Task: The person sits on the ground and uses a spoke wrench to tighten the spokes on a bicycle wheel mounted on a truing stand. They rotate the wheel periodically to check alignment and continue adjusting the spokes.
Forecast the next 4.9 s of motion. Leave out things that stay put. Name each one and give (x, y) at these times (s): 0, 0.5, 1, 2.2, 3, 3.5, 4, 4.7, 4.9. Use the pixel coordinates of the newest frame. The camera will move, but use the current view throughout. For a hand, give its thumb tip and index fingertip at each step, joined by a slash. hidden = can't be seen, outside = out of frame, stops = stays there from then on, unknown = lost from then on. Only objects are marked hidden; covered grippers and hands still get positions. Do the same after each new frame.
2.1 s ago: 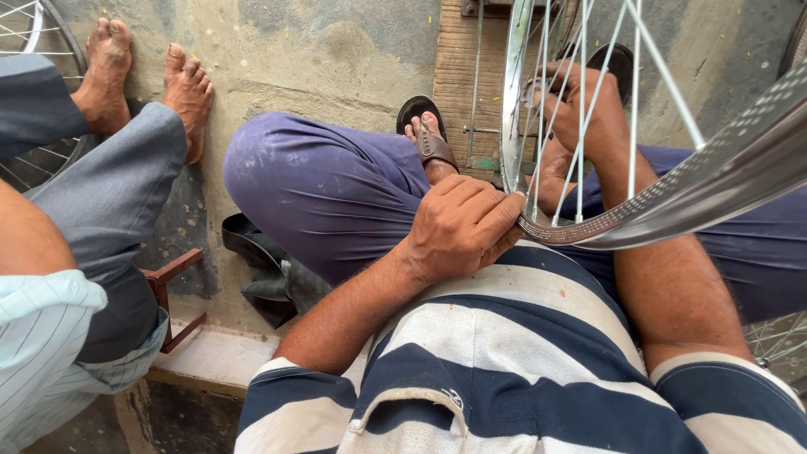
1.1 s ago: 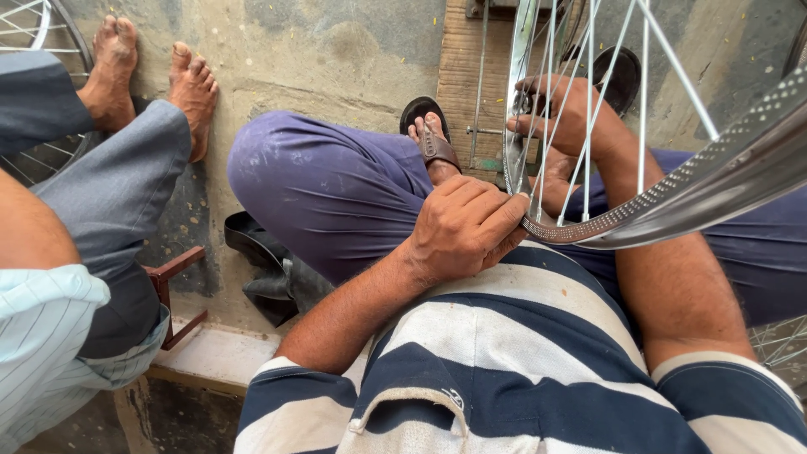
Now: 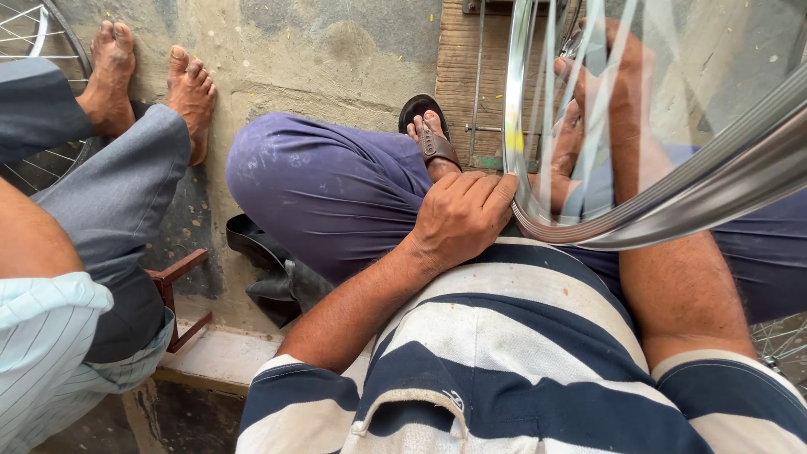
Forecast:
small metal spoke wrench: (570, 45) (568, 54) hidden hidden hidden (557, 53) (565, 47) (548, 62) (518, 107)
left hand: (511, 200)/(510, 176) (483, 176)/(490, 158) unknown
right hand: (556, 66)/(581, 39) (559, 66)/(578, 33) (575, 45)/(585, 29) (551, 52)/(569, 33) (550, 63)/(573, 50) (544, 72)/(573, 37) (548, 67)/(566, 43) (538, 91)/(551, 54) (520, 127)/(526, 91)

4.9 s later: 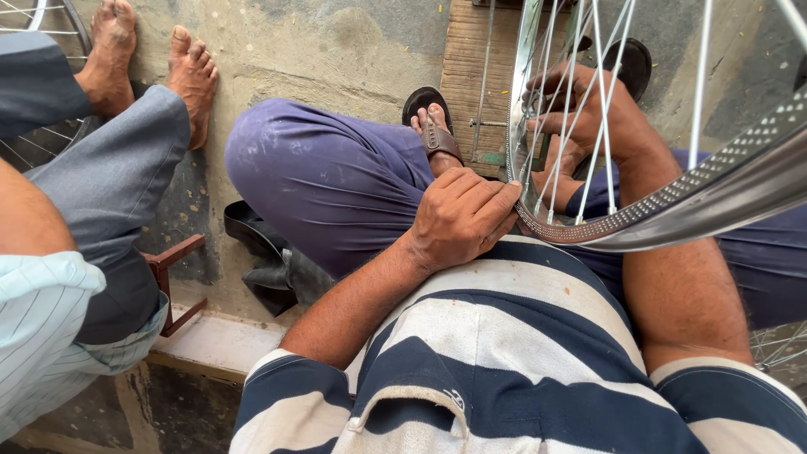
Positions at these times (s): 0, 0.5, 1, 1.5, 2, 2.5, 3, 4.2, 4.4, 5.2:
right hand: (530, 125)/(537, 88) (506, 132)/(535, 104) (530, 107)/(538, 94) (510, 124)/(554, 114) (524, 119)/(524, 96) (535, 107)/(531, 89) (516, 125)/(562, 112) (515, 125)/(554, 108) (522, 122)/(529, 97) (515, 116)/(551, 98)

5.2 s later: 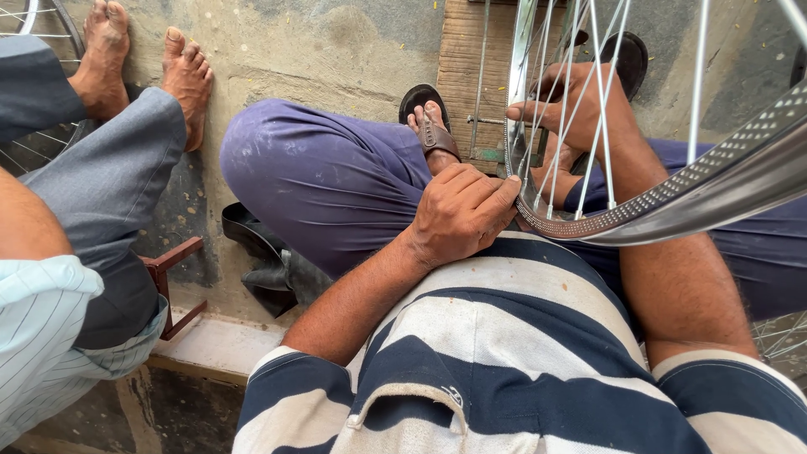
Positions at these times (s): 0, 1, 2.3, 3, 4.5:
small metal spoke wrench: (533, 95) (517, 103) (534, 101) (517, 103) (561, 61)
left hand: (516, 205)/(518, 180) (517, 205)/(518, 179) (518, 207)/(519, 181) (538, 226)/(524, 185) (528, 230)/(522, 201)
right hand: (509, 112)/(544, 93) (525, 110)/(523, 89) (508, 124)/(552, 108) (528, 108)/(529, 87) (578, 63)/(579, 55)

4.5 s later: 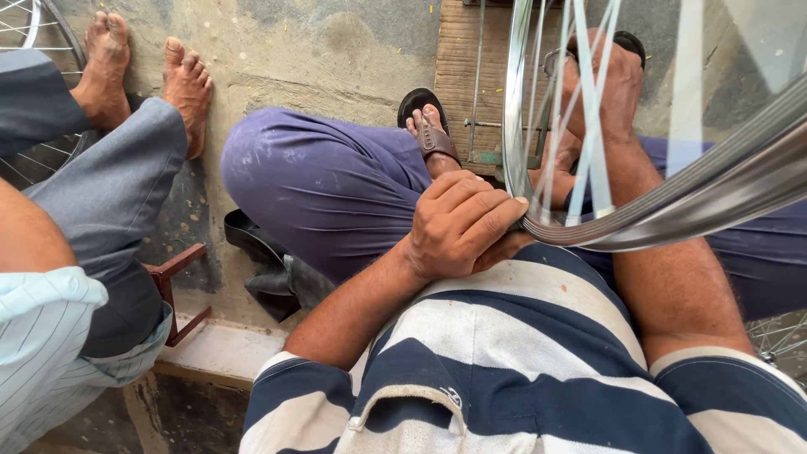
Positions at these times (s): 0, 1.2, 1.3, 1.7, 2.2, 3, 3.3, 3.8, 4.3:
silver spoked bicycle wheel: (649, 121) (645, 118) stops
small metal spoke wrench: (556, 61) (519, 99) (517, 106) (512, 110) (512, 118) (509, 110) (536, 91) (525, 87) (517, 94)
right hand: (573, 62)/(574, 54) (512, 114)/(524, 92) (514, 117)/(520, 95) (511, 125)/(510, 98) (501, 131)/(500, 93) (512, 113)/(505, 90) (537, 96)/(540, 77) (509, 105)/(530, 81) (515, 113)/(527, 84)

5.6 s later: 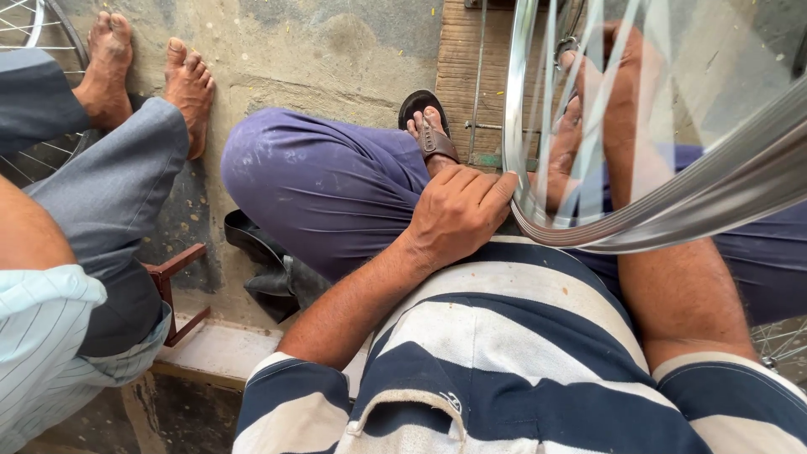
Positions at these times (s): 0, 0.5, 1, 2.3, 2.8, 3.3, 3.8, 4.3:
small metal spoke wrench: (567, 47) (566, 50) (569, 48) (528, 111) (513, 115) (531, 105) (520, 111) (514, 119)
left hand: (507, 200)/(510, 174) (508, 195)/(513, 174) (518, 216)/(517, 190) (510, 203)/(509, 181) (509, 206)/(510, 182) (510, 207)/(510, 182) (511, 205)/(512, 181) (506, 197)/(510, 173)
right hand: (570, 54)/(588, 39) (568, 61)/(582, 45) (567, 55)/(584, 43) (507, 127)/(536, 100) (518, 123)/(514, 94) (508, 128)/(533, 103) (510, 129)/(531, 107) (523, 126)/(518, 104)

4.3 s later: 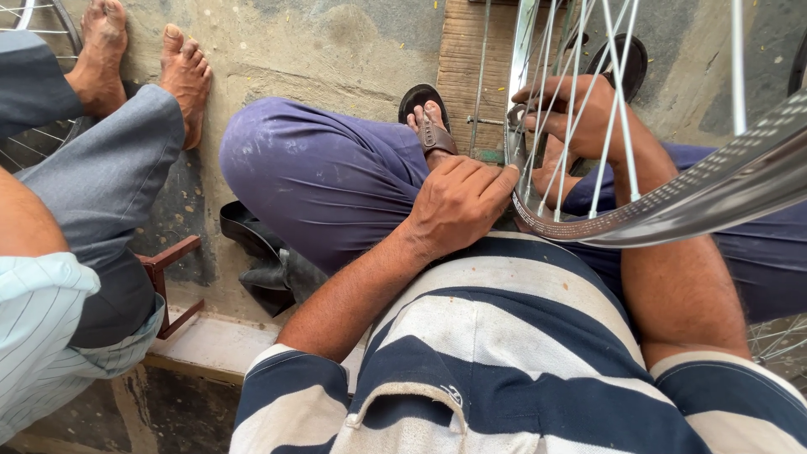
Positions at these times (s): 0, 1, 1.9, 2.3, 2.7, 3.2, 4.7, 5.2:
small metal spoke wrench: (517, 115) (515, 105) (554, 61) (567, 51) (576, 44) (579, 44) (524, 112) (524, 113)
left hand: (509, 192)/(514, 168) (513, 203)/(518, 179) (560, 261)/(539, 203) (507, 193)/(513, 171) (510, 196)/(513, 173) (514, 196)/(515, 175) (513, 209)/(515, 185) (515, 209)/(515, 185)
right hand: (526, 122)/(521, 99) (511, 116)/(517, 91) (560, 74)/(569, 57) (576, 58)/(588, 49) (593, 45)/(589, 35) (594, 52)/(584, 38) (523, 126)/(526, 102) (516, 125)/(533, 110)

